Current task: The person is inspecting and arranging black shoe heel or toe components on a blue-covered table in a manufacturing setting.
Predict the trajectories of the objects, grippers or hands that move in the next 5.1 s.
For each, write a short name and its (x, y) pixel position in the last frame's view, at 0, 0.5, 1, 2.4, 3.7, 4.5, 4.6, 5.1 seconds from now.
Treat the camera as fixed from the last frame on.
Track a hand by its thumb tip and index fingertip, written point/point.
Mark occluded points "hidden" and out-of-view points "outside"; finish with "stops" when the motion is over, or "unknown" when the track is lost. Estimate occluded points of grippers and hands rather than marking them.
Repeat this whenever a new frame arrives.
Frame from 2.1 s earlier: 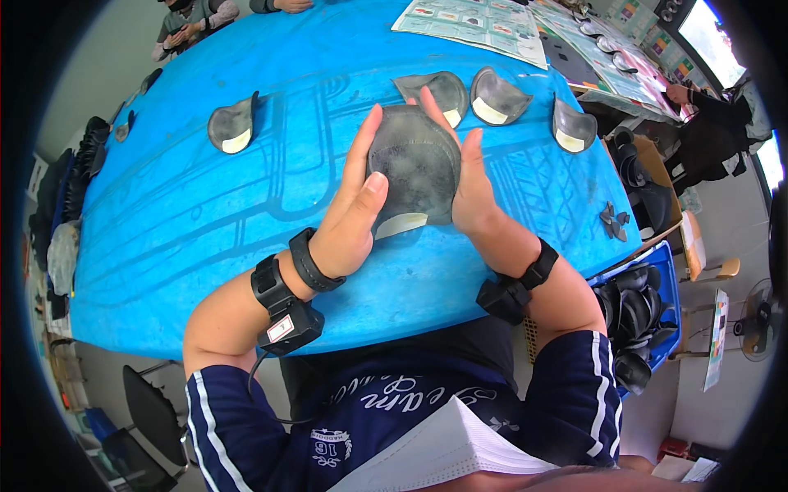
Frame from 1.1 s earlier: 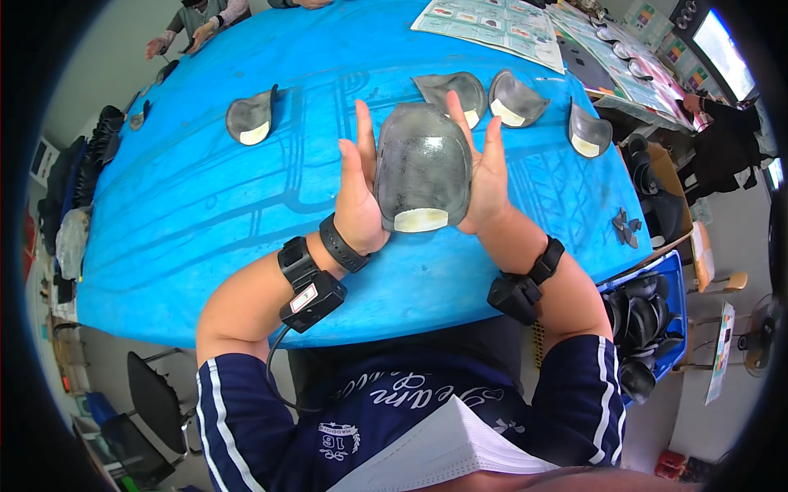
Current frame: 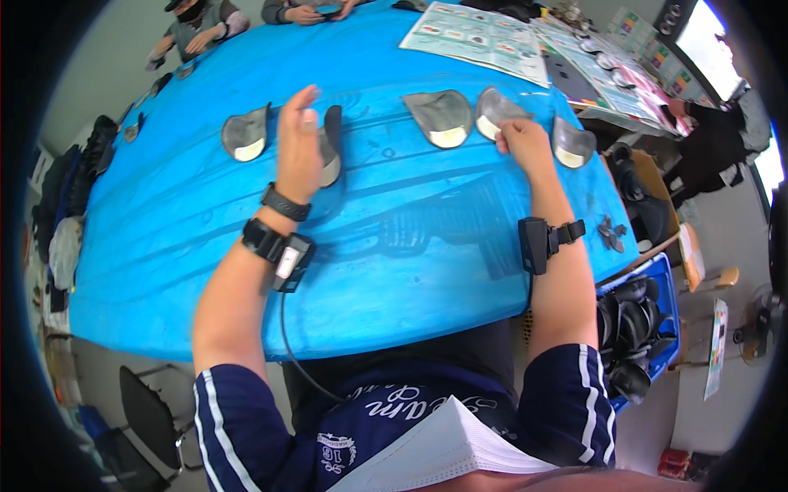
curved dark shoe cap with pale label: (440, 118) (440, 118) (432, 120) (437, 182) (428, 192) (427, 201) (430, 198) (439, 199)
left hand: (310, 111)/(313, 89) (370, 145)/(376, 113) (375, 149)/(388, 123) (381, 156)/(395, 120) unknown
right hand: (507, 123)/(503, 129) (471, 118)/(464, 123) (469, 116)/(467, 120) (502, 123)/(446, 108) (502, 137)/(468, 107) (466, 122)/(420, 106) (470, 120)/(427, 104) (508, 133)/(476, 108)

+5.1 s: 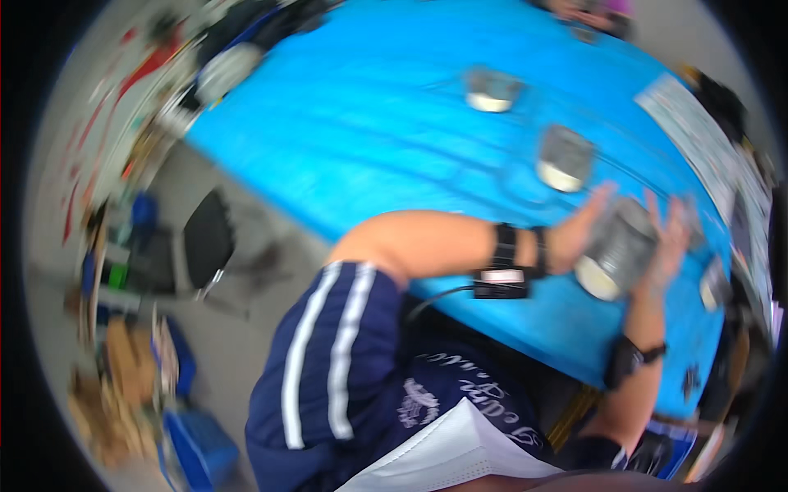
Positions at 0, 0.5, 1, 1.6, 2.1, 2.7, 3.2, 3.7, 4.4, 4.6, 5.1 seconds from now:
curved dark shoe cap with pale label: (617, 247) (604, 210) (619, 237) (621, 220) (619, 224) (631, 220) (633, 206) (628, 177) stops
curved dark shoe cap with pale label: (692, 224) (692, 224) (692, 224) (692, 224) (692, 224) (692, 224) (692, 224) (692, 224) (692, 224) (692, 224) (676, 210)
left hand: (599, 194)/(615, 189) (566, 201)/(583, 181) (560, 157)/(594, 176) (557, 149)/(593, 160) (555, 153)/(595, 171) (577, 171)/(595, 182) (573, 171)/(582, 171) (579, 164)/(579, 153) (595, 172)/(599, 140) (548, 80)/(545, 57) (476, 49)/(471, 38)
right hand: (681, 230)/(670, 193) (738, 282)/(745, 252) (723, 242)/(710, 211) (630, 203)/(606, 201) (627, 203)/(603, 198) (639, 195)/(614, 189) (649, 190)/(619, 183) (650, 191)/(628, 181) (662, 199)/(650, 184) (676, 204)/(671, 188) (687, 230)/(688, 227)

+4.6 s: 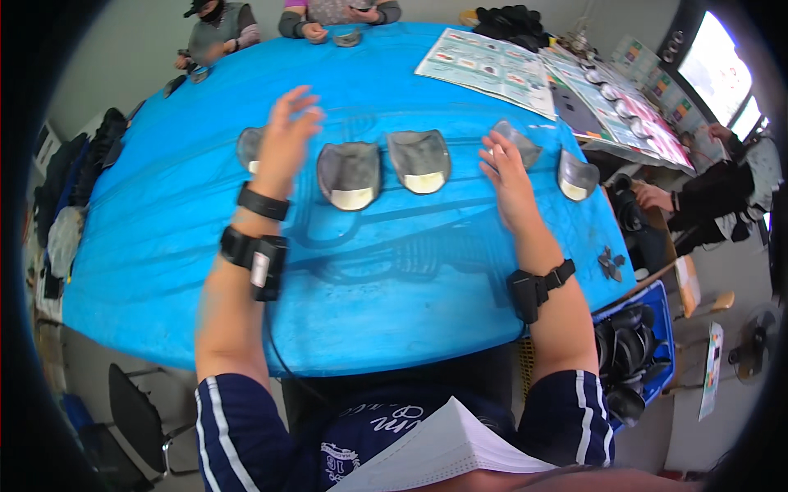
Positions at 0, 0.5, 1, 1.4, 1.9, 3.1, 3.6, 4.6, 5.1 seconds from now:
curved dark shoe cap with pale label: (517, 145) (512, 148) (512, 149) (507, 137) (413, 175) (429, 222) (429, 226) (430, 224) (432, 209)
left hand: (315, 111)/(310, 89) (251, 114)/(246, 105) (268, 111)/(266, 98) (295, 112)/(298, 96) (350, 128)/(384, 120) (380, 192)/(401, 154) (379, 197)/(404, 161) (362, 166)/(403, 148) (371, 159)/(407, 139)
right hand: (501, 146)/(492, 134) (532, 157)/(534, 154) (537, 155)/(525, 155) (536, 150)/(524, 144) (480, 159)/(454, 157) (473, 169)/(432, 150) (480, 173)/(434, 157) (487, 166)/(451, 147) (488, 158)/(445, 138)

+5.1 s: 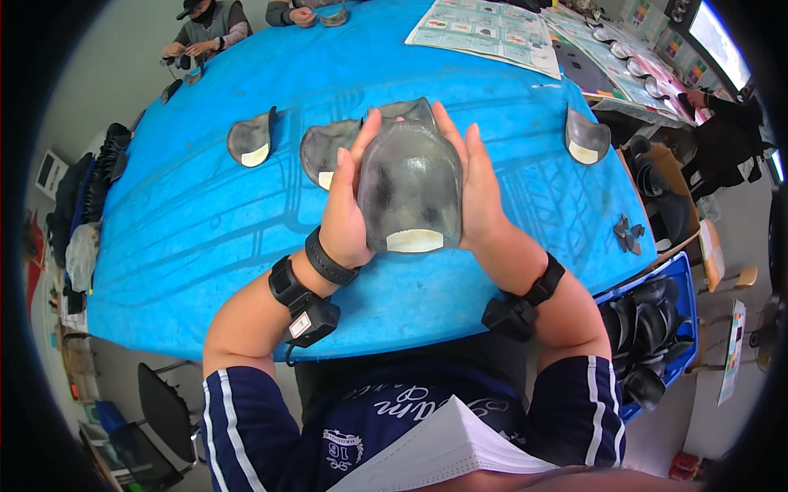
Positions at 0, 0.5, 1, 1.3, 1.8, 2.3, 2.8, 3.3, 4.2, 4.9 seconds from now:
curved dark shoe cap with pale label: (410, 187) (388, 162) (492, 128) (499, 133) stops
curved dark shoe cap with pale label: (586, 137) (586, 137) (586, 137) (586, 137) (583, 136) (573, 114) (396, 160) (400, 182) (412, 217) (408, 201)
left hand: (337, 142)/(382, 114) (296, 117)/(350, 107) (236, 99)/(277, 78) (232, 96)/(269, 77) (231, 99)/(266, 78) (250, 102)/(285, 80) (324, 135)/(357, 110) (342, 168)/(362, 123) (359, 191)/(387, 154) (329, 156)/(370, 131)
right hand: (472, 124)/(428, 107) (441, 131)/(395, 133) (528, 93)/(493, 97) (570, 102)/(580, 93) (609, 126)/(597, 128) (607, 111)/(589, 107) (456, 134)/(412, 127) (452, 148)/(418, 133) (452, 157)/(405, 144) (478, 140)/(425, 126)

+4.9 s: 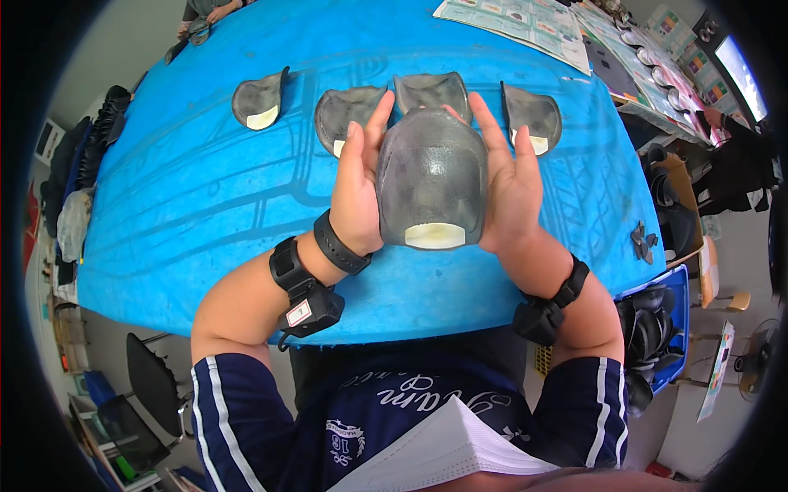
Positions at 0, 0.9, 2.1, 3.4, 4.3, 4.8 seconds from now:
curved dark shoe cap with pale label: (431, 178) (409, 158) (586, 130) stops
curved dark shoe cap with pale label: (260, 101) (260, 101) (262, 98) (450, 170) (443, 180) (403, 151)
left hand: (352, 121)/(398, 99) (331, 92)/(364, 85) (234, 99)/(244, 100) (364, 107)/(424, 93) (356, 114)/(420, 102) (329, 94)/(374, 87)
right hand: (519, 124)/(460, 100) (465, 130)/(414, 127) (625, 98)/(633, 99) (520, 114)/(469, 90) (520, 123)/(472, 97) (576, 108)/(551, 80)

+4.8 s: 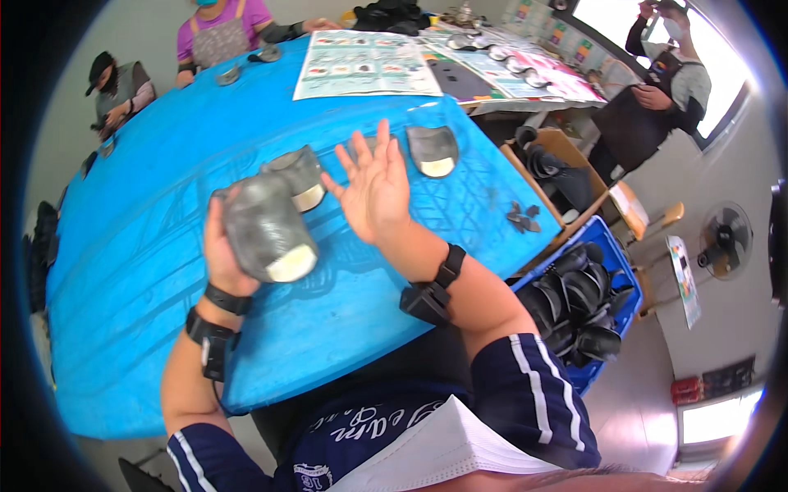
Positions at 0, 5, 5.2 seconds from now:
curved dark shoe cap with pale label: (267, 228) (162, 270) (162, 270)
right hand: (401, 138)/(383, 121) (372, 293)/(366, 284) (368, 295)/(363, 286)

